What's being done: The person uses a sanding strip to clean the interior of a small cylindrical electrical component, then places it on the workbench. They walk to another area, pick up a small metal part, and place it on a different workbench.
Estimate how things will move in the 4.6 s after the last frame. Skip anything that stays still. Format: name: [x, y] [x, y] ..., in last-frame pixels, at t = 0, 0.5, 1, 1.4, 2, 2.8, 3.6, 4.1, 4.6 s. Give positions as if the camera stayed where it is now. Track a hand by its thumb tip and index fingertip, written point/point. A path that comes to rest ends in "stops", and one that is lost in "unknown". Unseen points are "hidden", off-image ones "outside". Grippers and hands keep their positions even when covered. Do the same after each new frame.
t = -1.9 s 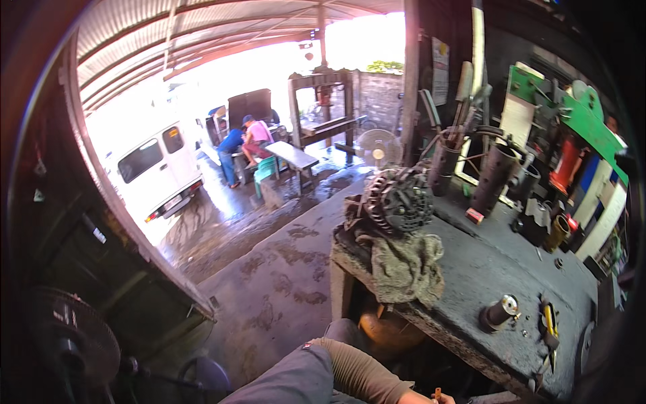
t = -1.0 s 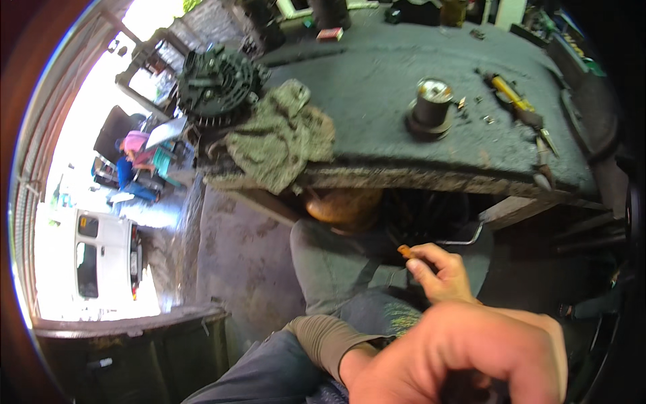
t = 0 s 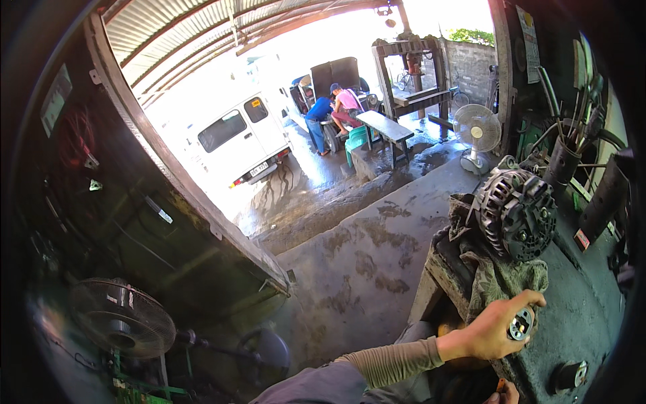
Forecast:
small black cylindrical solenoid cap: [521, 324] [521, 339] [518, 347] [520, 342] [502, 337] [496, 337] stops
orange hacksaw blade (sanding strip): [502, 385] [530, 357] [533, 370] [535, 381] [538, 398] [532, 393] stops
left hand: [522, 341]/[540, 301] [517, 351]/[539, 317] [509, 355]/[529, 339] [513, 352]/[532, 334] [508, 347]/[530, 324] [499, 352]/[526, 326] stops
right hand: [494, 394]/[502, 381] [526, 363]/[534, 348] [517, 361]/[520, 347] [524, 349]/[528, 334] [513, 353]/[523, 342] [503, 361]/[513, 346] stops

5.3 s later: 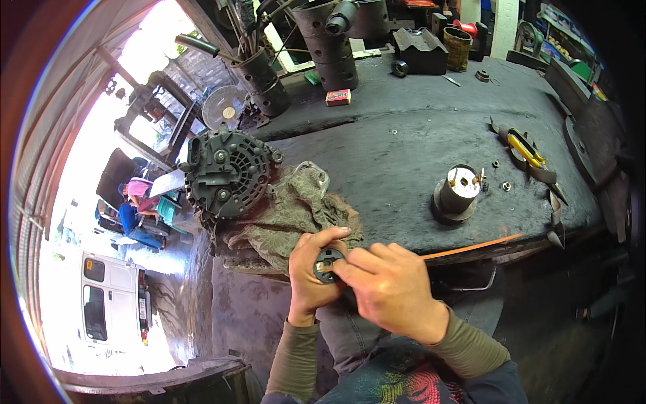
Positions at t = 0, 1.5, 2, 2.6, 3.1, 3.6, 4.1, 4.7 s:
small black cylindrical solenoid cap: [327, 266] [331, 262] [350, 247] [352, 238] [354, 238] [351, 239] [348, 245] [349, 246]
orange hacksaw blade (sanding strip): [430, 257] hidden [438, 246] [440, 234] [413, 246] [419, 250] [417, 246] [414, 236]
left hand: [353, 265]/[342, 227] [359, 257]/[338, 220] [371, 250]/[358, 219] [373, 245]/[349, 204] [372, 248]/[351, 208] [368, 259]/[352, 216] [370, 257]/[348, 210] [371, 255]/[346, 208]
right hand: [354, 282]/[344, 269] [393, 272]/[374, 250] [440, 217]/[428, 174] [420, 224]/[389, 208] [362, 248]/[365, 236] [359, 252]/[360, 243] [367, 244]/[367, 238] [367, 240]/[367, 234]

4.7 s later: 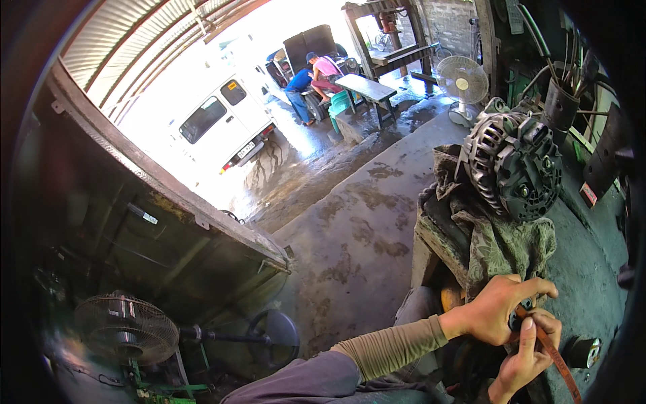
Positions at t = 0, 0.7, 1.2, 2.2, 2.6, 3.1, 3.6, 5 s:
small black cylindrical solenoid cap: [521, 313] [507, 310] [504, 310] [509, 316] [505, 310] stops
orange hacksaw blade (sanding strip): [553, 353] [554, 365] [552, 374] [549, 369] [559, 366] [555, 369] [553, 370] [542, 384]
left hand: [521, 333]/[550, 290] [513, 328]/[542, 285] [508, 323]/[535, 288] [513, 331]/[543, 290] [511, 328]/[538, 286] [508, 325]/[537, 285] [508, 325]/[537, 285] [516, 322]/[537, 281]
right hand: [533, 322]/[535, 319] [516, 324]/[526, 321] [516, 321]/[524, 319] [512, 327]/[519, 327] [519, 322]/[526, 318] [513, 324]/[519, 320] stops

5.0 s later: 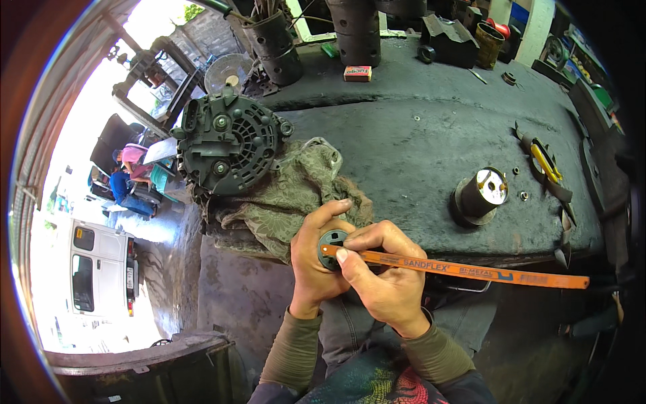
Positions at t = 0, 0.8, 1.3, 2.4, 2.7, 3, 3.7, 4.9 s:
small black cylindrical solenoid cap: [333, 249] [335, 250] [334, 249] [323, 262] [315, 265] [315, 264] [318, 262] [324, 255]
orange hacksaw blade (sanding strip): [454, 269] [467, 245] [469, 251] [436, 286] [432, 295] [433, 280] [435, 277] [429, 289]
left hand: [364, 246]/[341, 201] [364, 248]/[341, 205] [362, 244]/[343, 202] [357, 280]/[349, 217] [347, 285]/[348, 217] [343, 284]/[346, 212] [349, 280]/[347, 210] [354, 266]/[344, 207]
right hand: [346, 254]/[352, 251] [345, 252]/[354, 250] [349, 246]/[357, 247] [343, 282]/[336, 268] [339, 281]/[325, 270] [335, 279]/[324, 266] [337, 278]/[329, 264] [334, 269]/[333, 252]

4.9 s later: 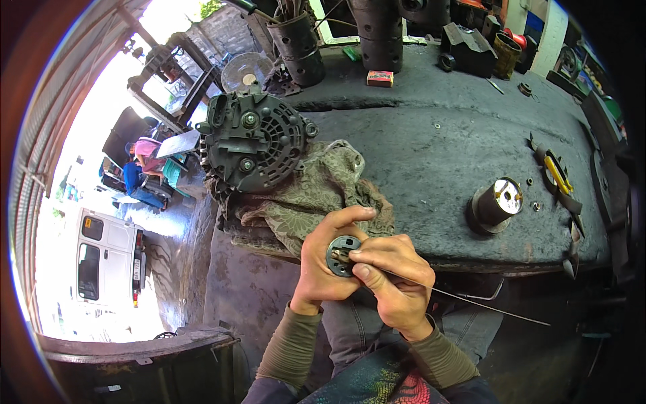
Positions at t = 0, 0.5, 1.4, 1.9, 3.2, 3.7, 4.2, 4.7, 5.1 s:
orange hacksaw blade (sanding strip): [444, 293] [445, 294] [449, 292] [449, 287] [454, 273] [456, 271] [457, 286] [457, 288] [461, 277]
left hand: [371, 268]/[365, 210] [375, 254]/[362, 203] [374, 259]/[362, 204] [373, 257]/[363, 203] [374, 256]/[363, 205] stops
right hand: [354, 270]/[353, 254] [358, 265]/[367, 260] [362, 265]/[371, 260] stops

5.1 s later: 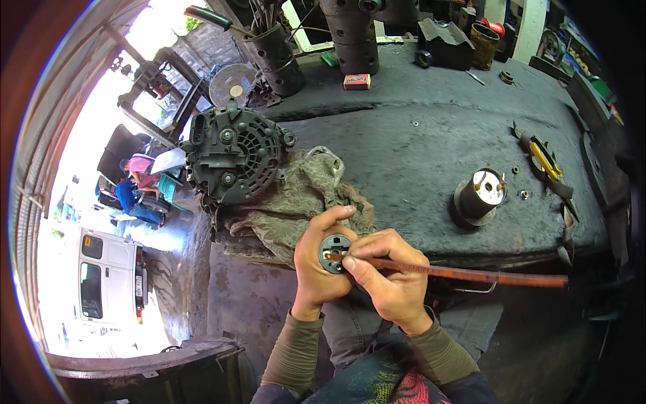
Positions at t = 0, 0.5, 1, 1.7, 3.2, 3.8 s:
small black cylindrical solenoid cap: [335, 254] [334, 254] [331, 255] [340, 254] [359, 232] [359, 233]
orange hacksaw blade (sanding strip): [446, 273] [441, 277] [440, 282] [444, 268] [434, 249] [425, 257]
left hand: [361, 253]/[346, 208] [358, 252]/[344, 207] [360, 255]/[344, 206] [366, 258]/[349, 212] [380, 247]/[364, 201] [377, 251]/[365, 202]
right hand: [348, 264]/[354, 257] [345, 262]/[352, 256] [344, 264]/[350, 257] [354, 257]/[360, 255] [379, 237]/[383, 237] [377, 242]/[377, 238]

